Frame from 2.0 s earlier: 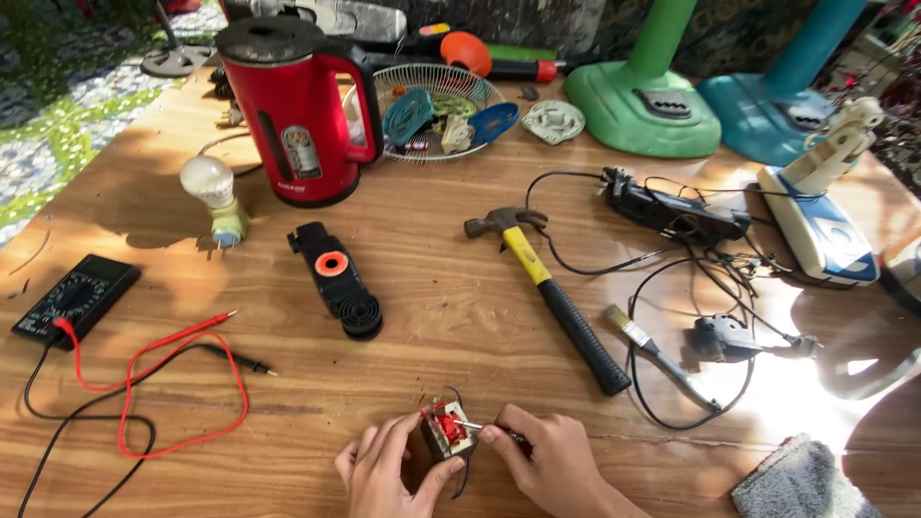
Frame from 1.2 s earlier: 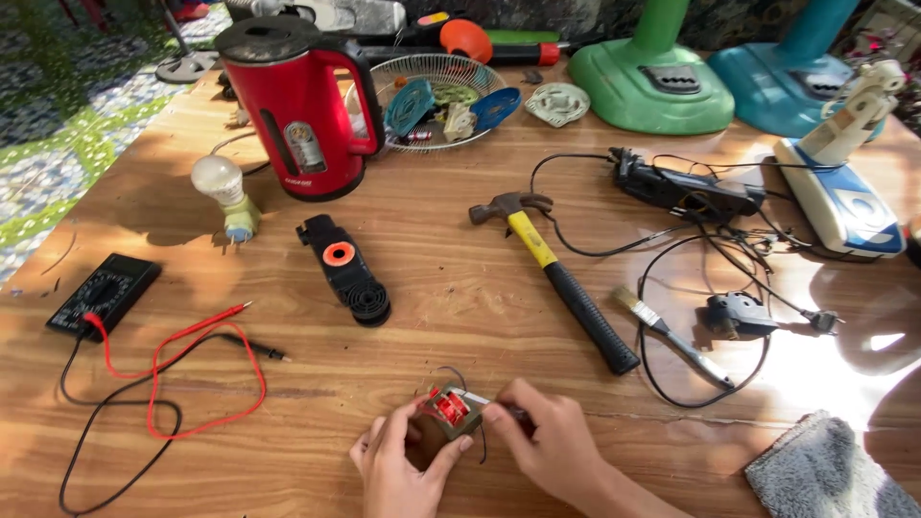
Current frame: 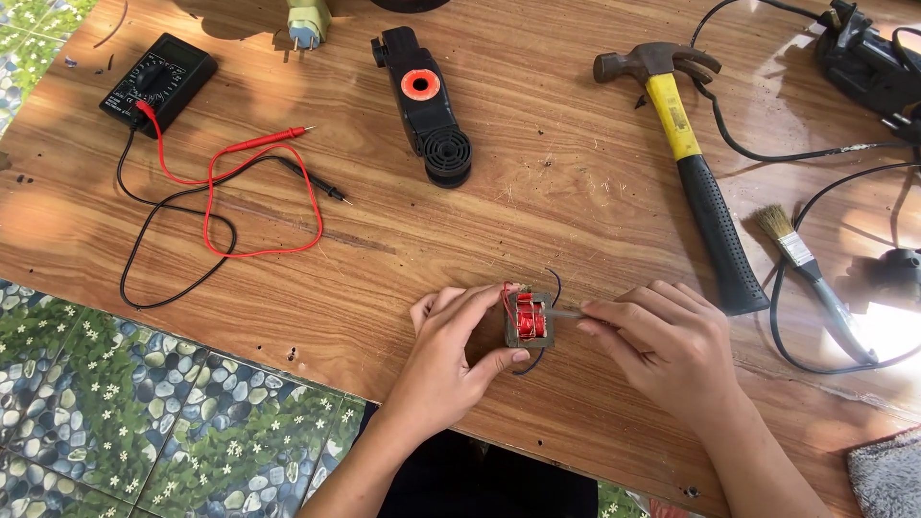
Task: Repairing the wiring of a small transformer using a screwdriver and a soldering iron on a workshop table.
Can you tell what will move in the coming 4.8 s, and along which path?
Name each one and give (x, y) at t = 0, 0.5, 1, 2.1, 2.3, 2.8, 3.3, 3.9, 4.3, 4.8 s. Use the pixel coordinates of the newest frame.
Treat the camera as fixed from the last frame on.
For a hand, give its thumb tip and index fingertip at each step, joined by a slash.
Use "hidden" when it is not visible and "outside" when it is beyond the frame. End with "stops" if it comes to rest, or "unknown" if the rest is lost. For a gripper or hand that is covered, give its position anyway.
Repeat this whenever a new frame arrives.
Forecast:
clear-handled screwdriver: (590, 317) (594, 320) (593, 332) (602, 335) (602, 333) (596, 331) (605, 324) (608, 346) (606, 346) (600, 346)
left hand: (528, 356)/(519, 294) (530, 358)/(516, 293) (531, 357)/(515, 293) (532, 335)/(530, 336) (528, 335)/(520, 341) (519, 341)/(516, 343) (520, 352)/(536, 347) (529, 358)/(511, 354) (524, 335)/(522, 332) (518, 310)/(519, 309)
right hand: (581, 320)/(586, 311) (588, 321)/(599, 318) (585, 334)/(589, 324) (584, 338)/(593, 337) (583, 334)/(593, 334) (574, 331)/(586, 334) (585, 328)/(593, 321) (592, 352)/(602, 348) stops

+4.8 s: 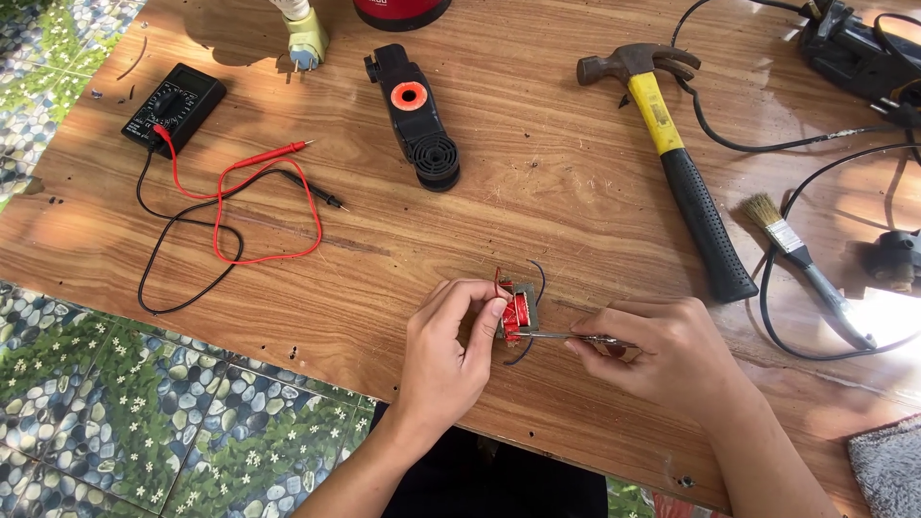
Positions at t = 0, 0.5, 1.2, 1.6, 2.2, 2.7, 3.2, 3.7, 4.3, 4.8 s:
small transformer with red coil: (517, 312) (514, 309) (517, 308) (516, 307) (511, 305) (504, 299) (498, 299) (498, 301) (501, 306) (505, 315)
clear-handled screwdriver: (583, 338) (579, 338) (580, 338) (580, 338) (605, 331) (584, 327) (580, 331) (573, 335) (574, 344) (587, 330)
left hand: (497, 303)/(499, 303) (491, 297)/(493, 298) (493, 306)/(492, 315) (489, 312)/(481, 324) (491, 312)/(490, 318) (477, 306)/(481, 310) (470, 308)/(472, 310) (468, 310)/(471, 304) (474, 302)/(488, 307) (480, 307)/(494, 303)
right hand: (571, 342)/(583, 340) (567, 341)/(583, 342) (576, 340)/(578, 343) (568, 339)/(580, 340) (592, 334)/(603, 329) (573, 326)/(585, 328) (569, 332)/(576, 326) (566, 336)/(571, 329) (562, 340)/(564, 331) (580, 330)/(591, 325)

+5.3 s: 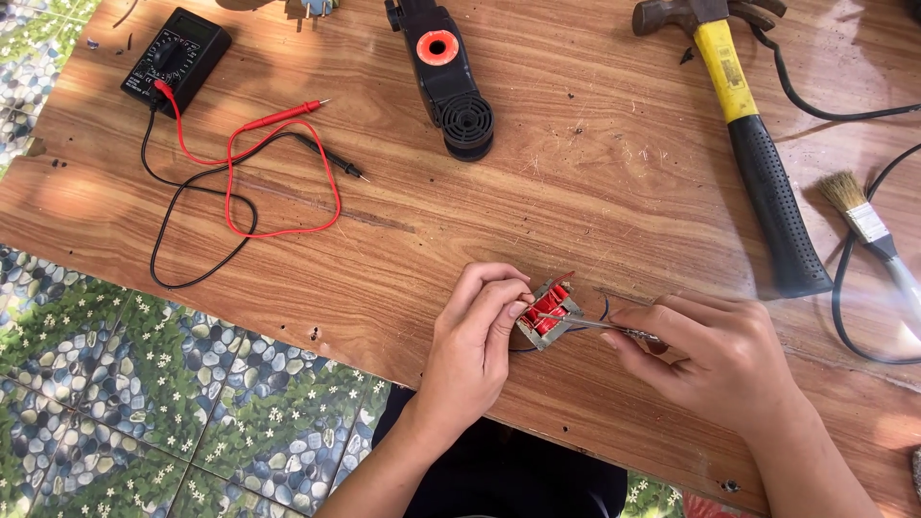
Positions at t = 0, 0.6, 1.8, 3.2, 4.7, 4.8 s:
small transformer with red coil: (548, 314) (548, 315) (560, 313) (555, 311) (549, 295) (567, 293)
clear-handled screwdriver: (622, 329) (622, 332) (665, 309) (672, 316) (731, 272) (714, 298)
left hand: (516, 299)/(531, 298) (511, 319)/(532, 300) (548, 311)/(525, 313) (549, 298)/(527, 286) (521, 305)/(550, 285) (542, 308)/(562, 273)
right hand: (609, 329)/(618, 325) (610, 329)/(614, 327) (653, 307)/(668, 314) (663, 312)/(676, 315) (676, 306)/(715, 256) (635, 354)/(671, 289)

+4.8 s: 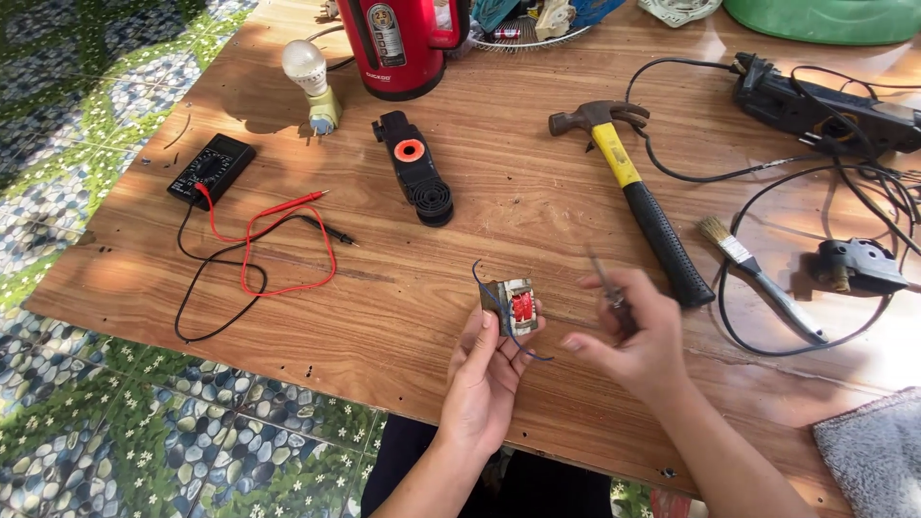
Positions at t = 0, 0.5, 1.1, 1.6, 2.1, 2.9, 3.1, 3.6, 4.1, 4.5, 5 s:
small transformer with red coil: (512, 307) (537, 295) (552, 314) (557, 339) (559, 298) (564, 290) (556, 282) (527, 239) stops
clear-handled screwdriver: (612, 294) (577, 288) (573, 306) (624, 272) (644, 257) (650, 252) (654, 256) (608, 281) (606, 284) (603, 283) (590, 298)
left hand: (493, 318)/(509, 294) (535, 319)/(502, 278) (495, 363)/(464, 305) (547, 371)/(564, 311) (555, 320)/(559, 284) (565, 328)/(565, 262) (565, 305)/(550, 266) (539, 258)/(517, 235) (540, 256)/(515, 237) (542, 258)/(514, 236) (535, 266)/(505, 245)
right hand: (563, 342)/(585, 293) (542, 325)/(555, 292) (557, 341)/(571, 303) (636, 278)/(612, 257) (669, 256)/(646, 247) (649, 258)/(660, 247) (648, 265)/(676, 249) (601, 284)/(612, 283) (601, 286)/(610, 286) (602, 288)/(610, 287) (590, 313)/(608, 292)

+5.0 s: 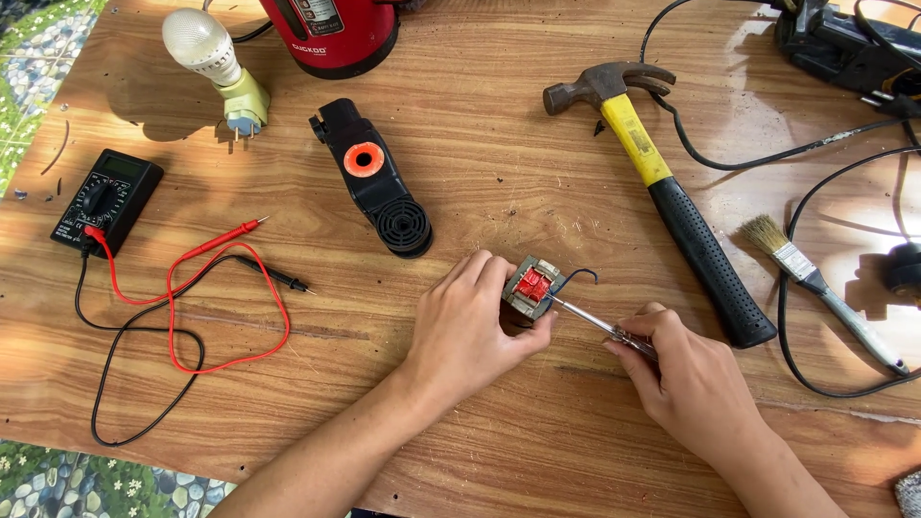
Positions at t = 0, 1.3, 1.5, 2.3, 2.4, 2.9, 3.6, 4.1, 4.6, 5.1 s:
small transformer with red coil: (532, 286) (537, 288) (538, 290) (528, 332) (529, 330) (533, 325) (531, 319) (531, 313) (545, 309) (537, 328)
clear-handled screwdriver: (616, 334) (607, 332) (604, 330) (620, 358) (619, 356) (612, 354) (609, 351) (606, 350) (606, 345) (678, 304)
left hand: (551, 317)/(509, 289) (557, 319)/(514, 290) (577, 333)/(513, 286) (563, 393)/(526, 327) (567, 383)/(531, 326) (580, 368)/(542, 319) (581, 354)/(550, 302) (582, 335)/(540, 304) (592, 335)/(555, 282) (567, 392)/(551, 309)
right hand: (617, 353)/(637, 326) (598, 347)/(618, 332) (605, 346)/(611, 337) (621, 370)/(616, 352) (620, 369)/(612, 350) (615, 365)/(600, 353) (611, 363)/(597, 349) (604, 359)/(591, 348) (601, 360)/(584, 344) (674, 321)/(660, 322)

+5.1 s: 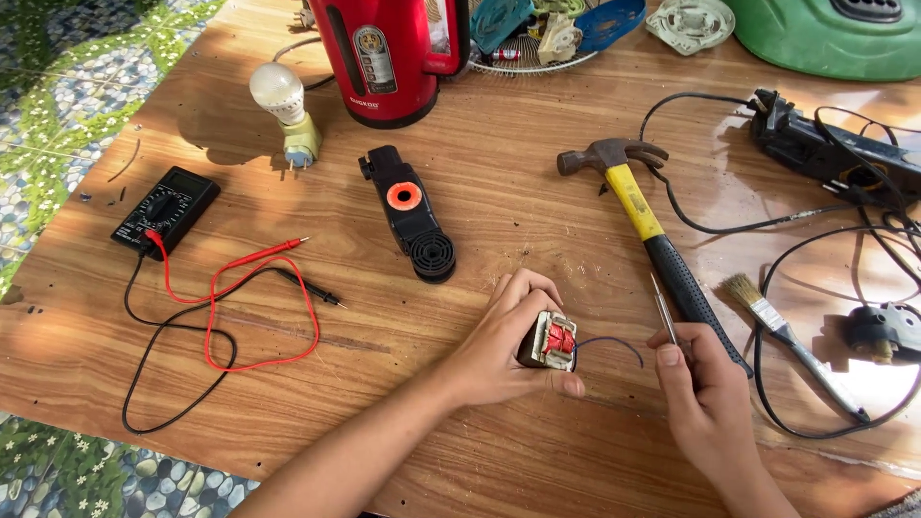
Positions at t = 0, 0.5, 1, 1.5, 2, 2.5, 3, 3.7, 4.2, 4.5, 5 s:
small transformer with red coil: (553, 341) (551, 364) (552, 363) (544, 349) (547, 333) (561, 361) (576, 382) (583, 373) (576, 394) (582, 392) (582, 373)
clear-handled screwdriver: (672, 334) (657, 370) (636, 384) (620, 373) (615, 369) (648, 344) (620, 383) (623, 360) (613, 367) (609, 372) (618, 375)
left hand: (579, 393)/(562, 329) (550, 414)/(556, 341) (554, 410)/(555, 341) (556, 397)/(539, 333) (567, 373)/(533, 324) (568, 408)/(562, 347) (579, 433)/(576, 365) (589, 418)/(571, 349) (572, 408)/(593, 389) (577, 405)/(585, 395) (586, 388)/(591, 395)
right hand: (669, 348)/(656, 349) (657, 376)/(649, 356) (650, 394)/(636, 373) (621, 388)/(616, 366) (617, 383)/(616, 360) (657, 357)/(643, 350) (599, 381)/(619, 391) (601, 364)/(623, 381) (594, 371)/(619, 390) (590, 380)/(621, 396) (595, 390)/(606, 374)

